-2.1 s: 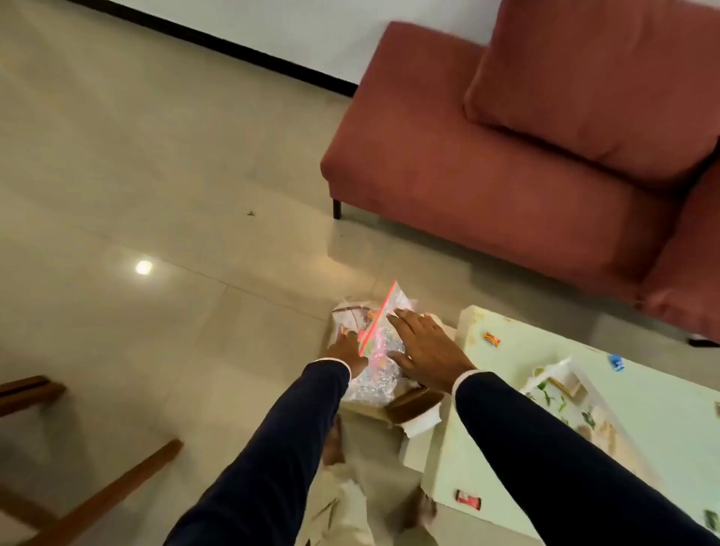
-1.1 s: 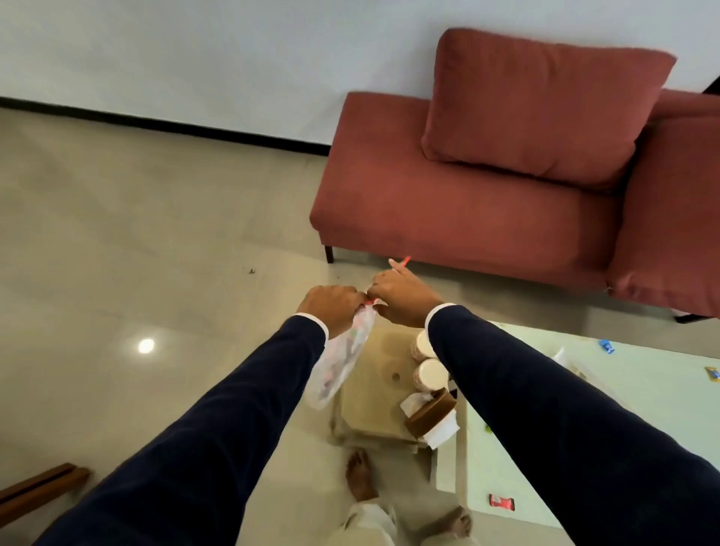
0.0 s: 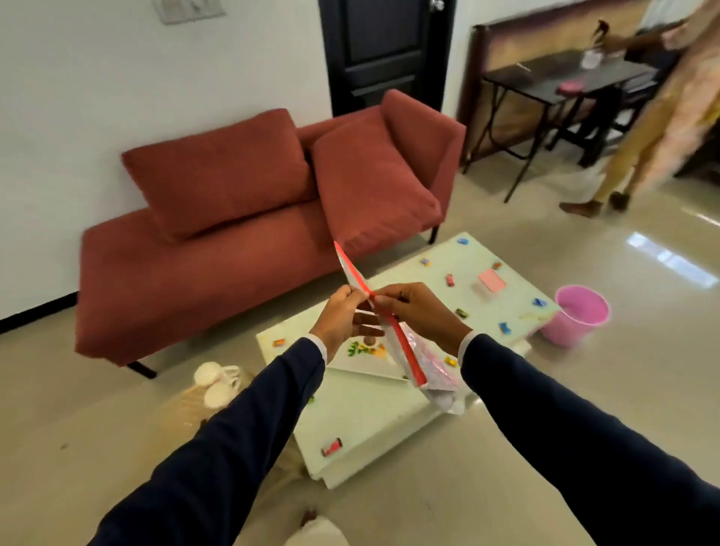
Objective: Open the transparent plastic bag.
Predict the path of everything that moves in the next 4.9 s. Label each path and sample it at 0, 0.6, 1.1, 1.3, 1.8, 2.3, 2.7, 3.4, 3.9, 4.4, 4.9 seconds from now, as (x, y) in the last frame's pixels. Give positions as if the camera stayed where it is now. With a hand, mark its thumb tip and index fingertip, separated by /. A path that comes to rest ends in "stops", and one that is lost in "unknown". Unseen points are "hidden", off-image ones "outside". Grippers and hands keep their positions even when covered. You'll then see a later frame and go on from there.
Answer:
clear zip bag with red seal: (405, 343) (522, 368) (591, 325) (597, 310) (599, 281) (563, 270) (516, 269) (516, 244) (517, 237) (498, 245) (471, 259)
left hand: (367, 292)/(372, 299) (517, 334)/(528, 341) (575, 299)/(572, 302) (577, 287)/(573, 292) (575, 265)/(578, 267) (534, 254)/(534, 257) (493, 256)/(492, 259) (485, 237)/(485, 238) (490, 233)/(493, 232) (476, 259)/(483, 263) (435, 272)/(430, 260)
right hand: (377, 301)/(368, 306) (531, 339)/(529, 332) (586, 303)/(579, 295) (589, 287)/(582, 281) (589, 261)/(580, 258) (541, 247)/(533, 248) (500, 245)/(495, 248) (494, 228)/(488, 230) (497, 221)/(494, 223) (490, 217)/(489, 220) (470, 222)/(469, 220)

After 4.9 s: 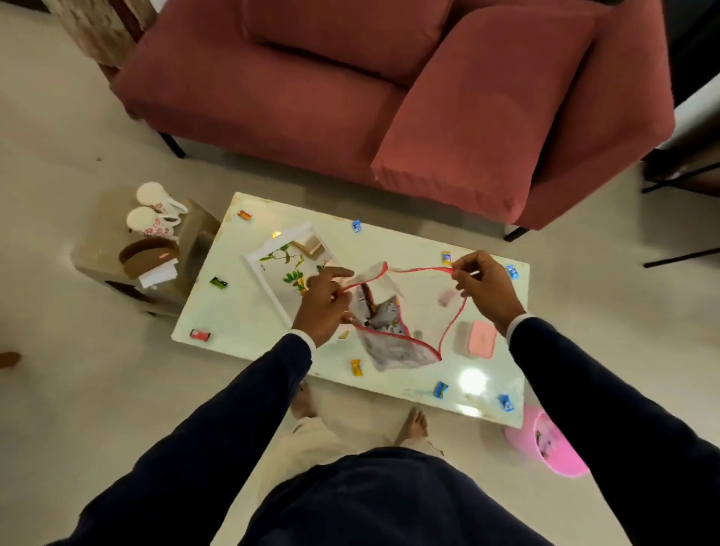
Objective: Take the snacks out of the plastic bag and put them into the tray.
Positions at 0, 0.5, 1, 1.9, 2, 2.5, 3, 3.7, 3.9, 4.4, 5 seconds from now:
clear zip bag with red seal: (399, 317) (297, 276) (269, 257) (340, 276) (346, 282) (346, 295) (325, 284) (293, 249) (279, 258) (195, 262) (180, 258)
pink snack packet: hidden hidden hidden (294, 258) (302, 263) (338, 272) (349, 249) (339, 226) (305, 235) (247, 205) (253, 259)
pink snack packet: hidden hidden hidden (304, 309) (314, 317) (321, 329) (298, 318) (294, 280) (270, 279) (216, 277) (203, 276)
dark salted peanuts packet: hidden hidden hidden (262, 246) (267, 250) (278, 256) (245, 267) (237, 256) (241, 261) hidden hidden
orange and red snack packet: hidden hidden hidden (262, 308) (265, 311) (274, 312) (247, 320) (252, 292) (239, 295) (211, 301) (184, 307)
left hand: (342, 295)/(350, 277) (268, 247)/(274, 227) (258, 296)/(285, 313) (265, 283)/(281, 276) (265, 287)/(284, 279) (267, 271)/(275, 280) (240, 280)/(258, 297) (217, 269)/(257, 271) (259, 273)/(277, 281) (187, 270)/(210, 281) (182, 283)/(189, 283)
right hand: (458, 274)/(456, 271) (299, 297)/(293, 296) (290, 251)/(270, 252) (302, 302)/(320, 269) (295, 297)/(330, 255) (368, 298)/(369, 294) (369, 250)/(383, 243) (356, 223)/(344, 225) (323, 230)/(312, 234) (276, 211)/(272, 211) (291, 261)/(280, 268)

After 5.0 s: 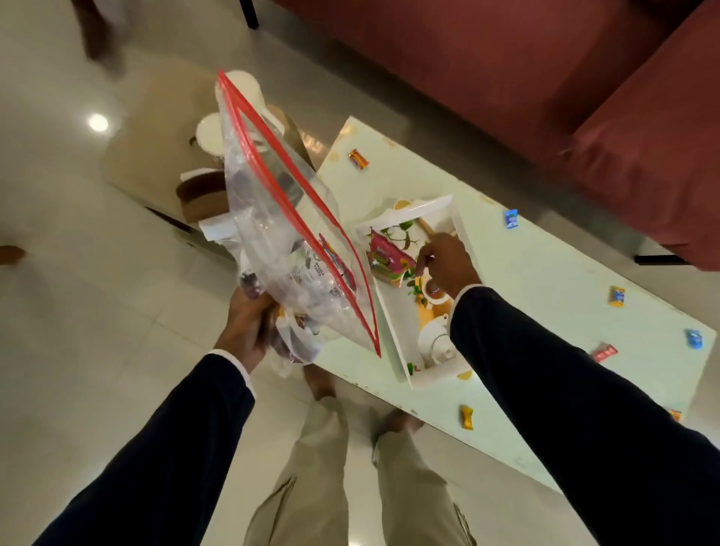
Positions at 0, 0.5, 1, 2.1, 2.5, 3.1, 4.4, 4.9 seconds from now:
clear zip bag with red seal: (290, 236) (304, 252) (322, 258) (442, 306) (400, 271) (315, 273) (395, 291) (434, 357)
pink snack packet: (390, 257) (390, 225) stops
pink snack packet: (321, 276) (316, 281) (327, 290) (385, 289) (415, 288) (464, 251) (433, 212) (433, 212)
dark salted peanuts packet: hidden (250, 269) (262, 252) (359, 237) (302, 237) (239, 238) (309, 238) (378, 282)
orange and red snack packet: (287, 323) (281, 326) (287, 320) (344, 318) (313, 310) (261, 305) (312, 313) (357, 352)
left hand: (292, 289)/(291, 276) (286, 295)/(287, 288) (290, 297)/(275, 275) (331, 253)/(344, 258) (291, 255)/(294, 256) (230, 262)/(243, 262) (298, 254)/(308, 262) (349, 281)/(365, 309)
right hand: (438, 269)/(420, 277) (385, 244)/(405, 218) (413, 230)/(419, 216) unknown

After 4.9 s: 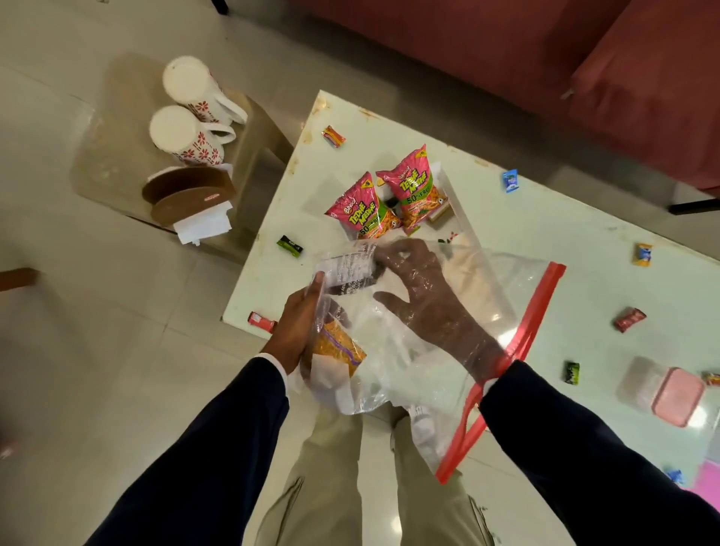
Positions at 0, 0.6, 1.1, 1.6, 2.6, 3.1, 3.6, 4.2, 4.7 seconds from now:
clear zip bag with red seal: (422, 343) (417, 346) (341, 283) (286, 252) (354, 279) (444, 304) (421, 282) (339, 349) (335, 346)
dark salted peanuts packet: (349, 269) (363, 286) (463, 259) (395, 245) (382, 241) stops
orange and red snack packet: (338, 346) (330, 340) (250, 316) (219, 321) (263, 311) (335, 302) (407, 293) (455, 244) (431, 223)
left hand: (321, 270)/(345, 298) (323, 268)/(341, 291) (239, 261)/(269, 272) (171, 281)/(209, 269) (246, 255)/(272, 261) (342, 273)/(352, 261) (315, 274)/(313, 254) (271, 289)/(282, 290) (267, 291)/(283, 292)
right hand: (377, 289)/(377, 250) (395, 291)/(391, 268) (491, 255)/(496, 256) (389, 233)/(379, 230) (445, 280)/(425, 257) unknown

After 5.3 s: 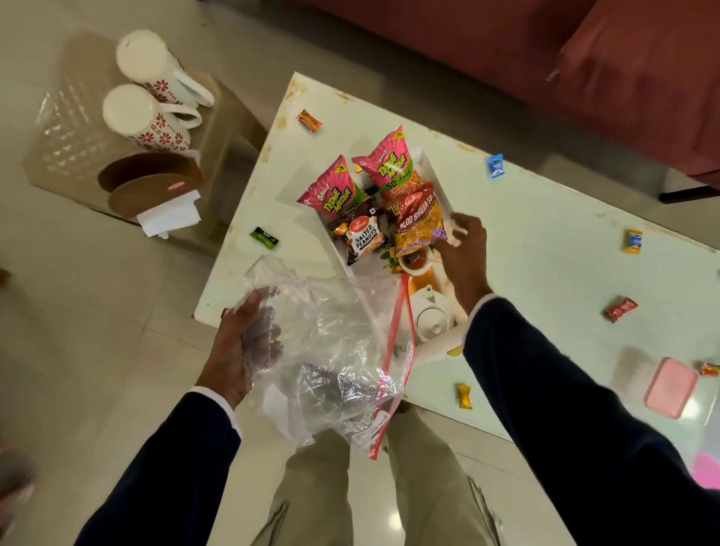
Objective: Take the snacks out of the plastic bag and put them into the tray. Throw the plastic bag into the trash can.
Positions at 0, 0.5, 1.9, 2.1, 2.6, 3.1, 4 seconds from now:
clear zip bag with red seal: (328, 355) (378, 418) outside outside outside outside (692, 488)
left hand: (261, 295)/(278, 293) (370, 306)/(380, 298) outside outside outside outside (691, 526)/(699, 505)
right hand: (429, 238)/(451, 222) (412, 378)/(416, 342) outside outside outside outside (684, 511)/(696, 481)

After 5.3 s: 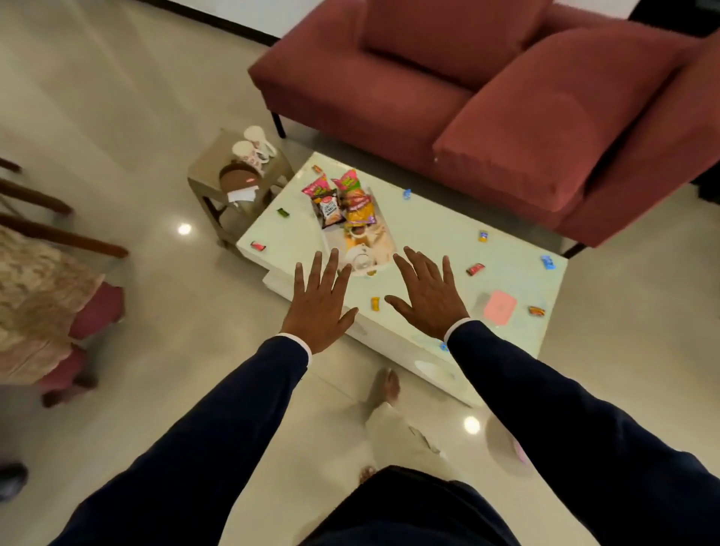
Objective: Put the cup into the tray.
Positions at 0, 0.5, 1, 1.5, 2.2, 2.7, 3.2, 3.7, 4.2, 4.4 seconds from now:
white mug with red flowers: (246, 153) (246, 153) (246, 153) (246, 150) (246, 136) (304, 184) (335, 220) (338, 217) (319, 196) (319, 196)
white mug with red flowers: (258, 138) (258, 138) (258, 138) (255, 135) (278, 123) (358, 192) (364, 224) (366, 216) stops
left hand: (355, 308)/(343, 266) (281, 206)/(267, 179) (233, 148)/(228, 132) (248, 153)/(238, 138) (251, 141)/(241, 127) (306, 190)/(306, 176) (338, 232)/(336, 214) (339, 233)/(341, 211) (291, 193)/(291, 188) (245, 184)/(240, 171)
right hand: (388, 296)/(399, 258) (313, 196)/(317, 169) (259, 146)/(264, 127) (255, 143)/(250, 121) (271, 128)/(280, 111) (349, 195)/(366, 181) (362, 234)/(363, 214) (369, 229)/(367, 205) (306, 182)/(310, 181) (271, 183)/(274, 181)

